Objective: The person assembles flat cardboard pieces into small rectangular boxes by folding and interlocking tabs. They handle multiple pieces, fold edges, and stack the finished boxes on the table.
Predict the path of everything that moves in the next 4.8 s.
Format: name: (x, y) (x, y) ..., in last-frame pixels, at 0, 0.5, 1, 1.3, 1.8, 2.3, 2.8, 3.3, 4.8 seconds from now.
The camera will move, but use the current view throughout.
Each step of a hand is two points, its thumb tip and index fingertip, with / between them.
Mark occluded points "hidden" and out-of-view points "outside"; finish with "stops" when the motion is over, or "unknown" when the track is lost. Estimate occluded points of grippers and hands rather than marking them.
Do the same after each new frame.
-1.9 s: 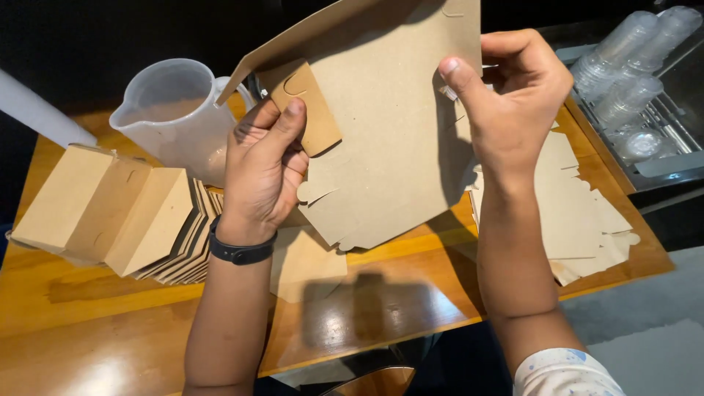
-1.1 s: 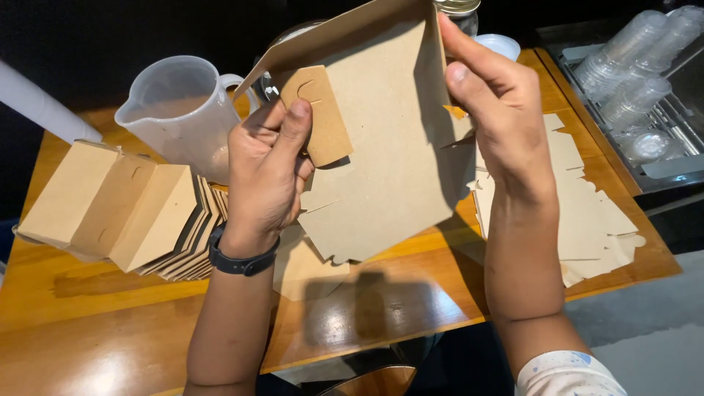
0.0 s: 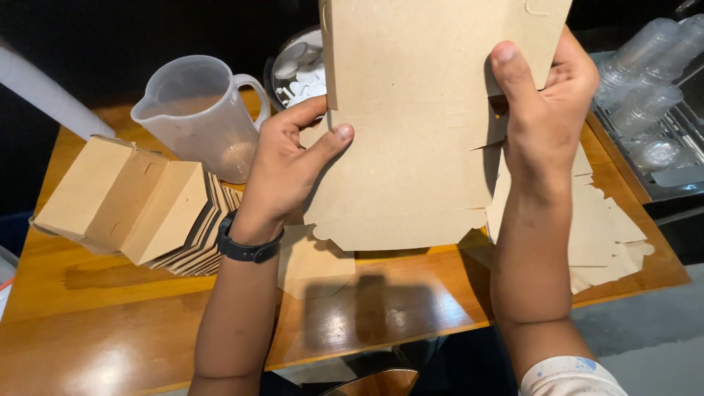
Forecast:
brown die-cut cardboard box blank: (412, 105) (391, 108) (395, 163) (400, 180) (401, 97) (399, 70) (374, 62) (379, 77) (390, 73)
left hand: (351, 127)/(355, 92) (308, 111)/(315, 91) (331, 148)/(315, 149) (334, 169)/(341, 145) (332, 120)/(329, 85) (353, 130)/(351, 112) (337, 118)/(327, 104) (350, 126)/(335, 101) (332, 115)/(343, 108)
right hand: (497, 49)/(503, 38) (461, 90)/(483, 104) (440, 135)/(461, 120) (478, 139)/(433, 130) (468, 64)/(556, 7) (368, 142)/(385, 104) (352, 158)/(352, 146) (385, 115)/(389, 103) (350, 143)/(348, 128)

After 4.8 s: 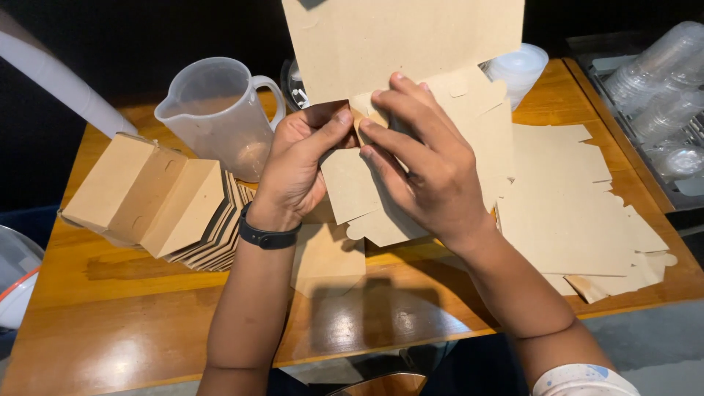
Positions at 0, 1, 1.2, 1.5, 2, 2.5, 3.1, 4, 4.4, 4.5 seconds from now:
brown die-cut cardboard box blank: (407, 75) (386, 86) (373, 94) (363, 103) (335, 104) (317, 99) (412, 98) (382, 84) (367, 89) (385, 88)
left hand: (349, 116)/(359, 109) (345, 109)/(331, 135) (332, 107)/(374, 104) (316, 123)/(357, 120) (286, 99)/(328, 86) (196, 105)/(326, 64) (380, 138)/(383, 78) (308, 103)/(318, 72) (299, 102)/(299, 58) (303, 108)/(301, 61)
right hand: (365, 143)/(364, 128) (476, 63)/(493, 72) (466, 63)/(467, 73) (432, 74)/(434, 81) (400, 135)/(412, 68) (430, 138)/(378, 137) (409, 132)/(416, 127) (389, 187)/(357, 168) (355, 192)/(370, 101) (356, 175)/(376, 104)

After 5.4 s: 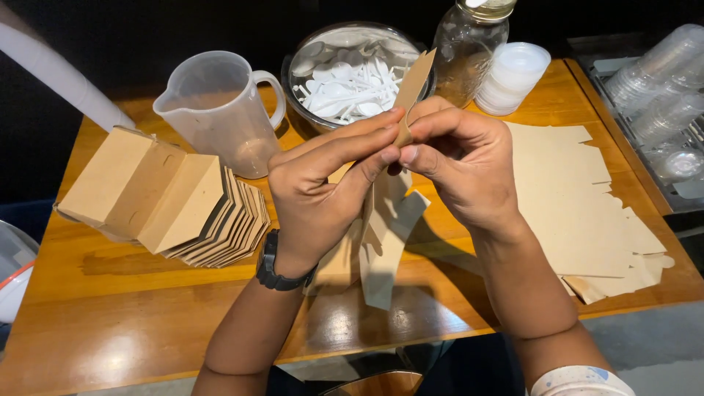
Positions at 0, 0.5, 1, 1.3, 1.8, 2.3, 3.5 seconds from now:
brown die-cut cardboard box blank: (391, 192) (371, 218) (405, 207) (419, 213) (406, 210) (420, 196) (408, 184)
left hand: (399, 152)/(394, 132) (365, 134)/(359, 118) (329, 121)/(312, 67) (395, 158)/(397, 114) (380, 146)/(386, 137) (392, 159)/(388, 168) (385, 158)/(394, 122)
right hand: (404, 154)/(412, 141) (385, 138)/(435, 80) (461, 97)/(477, 87) (434, 130)/(438, 89) (421, 126)/(412, 117) (455, 168)/(421, 159) (428, 105)/(438, 106)

